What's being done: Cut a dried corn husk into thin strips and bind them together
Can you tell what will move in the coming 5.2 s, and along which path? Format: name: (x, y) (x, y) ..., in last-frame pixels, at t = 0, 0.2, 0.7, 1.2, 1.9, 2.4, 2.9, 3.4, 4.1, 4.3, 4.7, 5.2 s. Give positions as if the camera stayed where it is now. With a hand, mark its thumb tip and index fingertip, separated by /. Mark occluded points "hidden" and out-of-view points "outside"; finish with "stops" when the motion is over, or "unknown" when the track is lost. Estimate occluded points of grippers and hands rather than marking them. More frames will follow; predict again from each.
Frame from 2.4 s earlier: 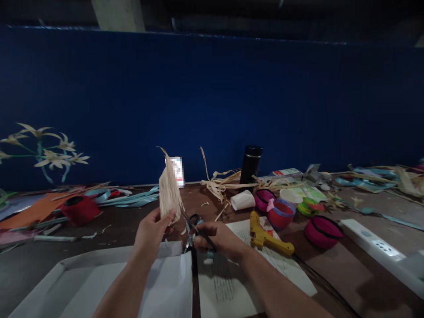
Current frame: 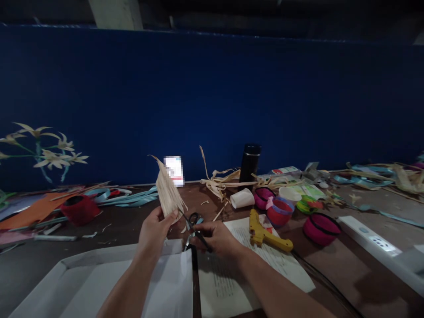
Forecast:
dried corn husk: hidden (169, 193) (168, 193) (169, 196) (170, 198) (170, 200) (171, 200) (171, 200) (171, 200) (171, 200) (172, 201) (163, 200)
right hand: (189, 244)/(187, 235) (190, 242)/(188, 233) (190, 242)/(187, 233) (190, 242)/(187, 234) (191, 241)/(188, 233) (191, 240)/(188, 233) (190, 239)/(188, 233) (190, 237)/(190, 235) (192, 236)/(191, 236) (191, 236)/(190, 236) (191, 236)/(190, 232) (194, 229)/(196, 222)

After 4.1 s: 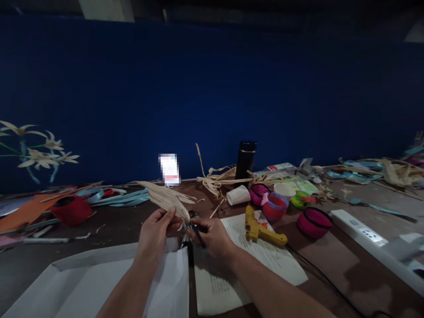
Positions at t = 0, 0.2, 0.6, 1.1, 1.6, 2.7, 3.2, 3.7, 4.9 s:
dried corn husk: (166, 199) (166, 199) (167, 199) (158, 199) (152, 194) (165, 186) (164, 191) (193, 195) (185, 191)
black-handled scissors: (192, 229) (192, 229) (192, 228) (192, 228) (189, 230) (191, 231) (194, 225) (210, 218) (206, 220)
left hand: (176, 208)/(173, 213) (178, 209)/(174, 213) (179, 209)/(175, 212) (169, 206)/(165, 211) (157, 203)/(156, 205) (170, 207)/(167, 209) (175, 208)/(174, 212) (196, 218)/(194, 219) (187, 213)/(185, 218)
right hand: (186, 234)/(186, 234) (186, 234)/(186, 234) (186, 234)/(185, 230) (189, 227)/(191, 219) (185, 241)/(186, 234) (190, 234)/(191, 236) (192, 230)/(193, 226) (200, 218)/(206, 215) (200, 219)/(202, 217)

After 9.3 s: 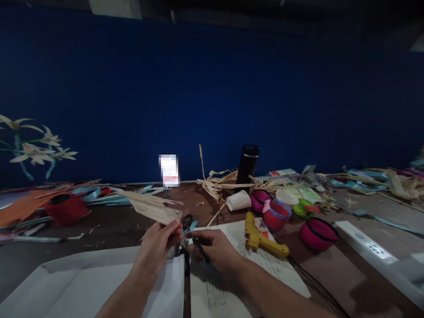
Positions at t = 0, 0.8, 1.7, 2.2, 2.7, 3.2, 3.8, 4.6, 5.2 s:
dried corn husk: (154, 208) (149, 213) (149, 211) (152, 209) (156, 206) (158, 203) (163, 199) (168, 200) (169, 201)

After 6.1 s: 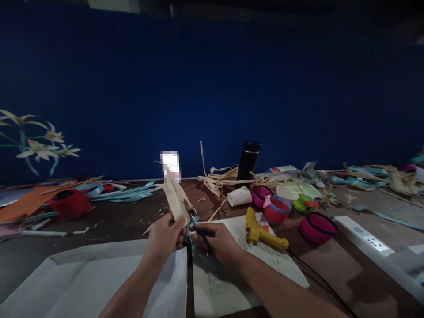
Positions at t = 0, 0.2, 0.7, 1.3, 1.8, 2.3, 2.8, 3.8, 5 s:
dried corn husk: (176, 199) (176, 199) (178, 198) (180, 199) (183, 198) (187, 195) (186, 196) (187, 196) (190, 197)
right hand: (191, 239)/(188, 233) (191, 239)/(188, 233) (193, 237)/(188, 232) (193, 235)/(189, 231) (194, 234)/(189, 231) (195, 233)/(192, 229) (196, 231)/(192, 228) (196, 230)/(192, 227) (197, 231)/(193, 225)

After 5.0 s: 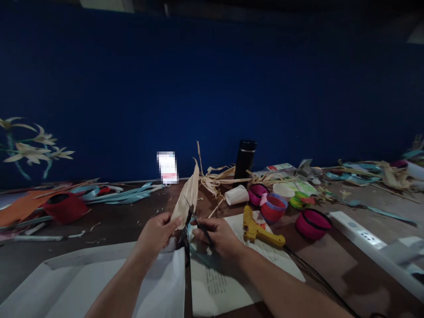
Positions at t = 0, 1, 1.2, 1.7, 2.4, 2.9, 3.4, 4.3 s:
dried corn husk: (187, 197) (187, 197) (186, 197) (189, 199) (189, 199) (188, 198) (189, 199) (180, 189)
black-handled scissors: (194, 222) (193, 221) (194, 221) (194, 220) (194, 219) (193, 220) (194, 220) (187, 232)
left hand: (183, 215)/(179, 223) (183, 215)/(178, 223) (183, 216)/(180, 222) (185, 217)/(182, 224) (183, 216)/(180, 224) (181, 216)/(179, 223) (182, 218)/(179, 221) (179, 214)/(175, 213)
right hand: (194, 231)/(190, 225) (193, 230)/(190, 227) (194, 230)/(190, 226) (194, 230)/(190, 226) (193, 230)/(190, 227) (193, 231)/(190, 227) (194, 229)/(191, 227) (188, 244)/(184, 241)

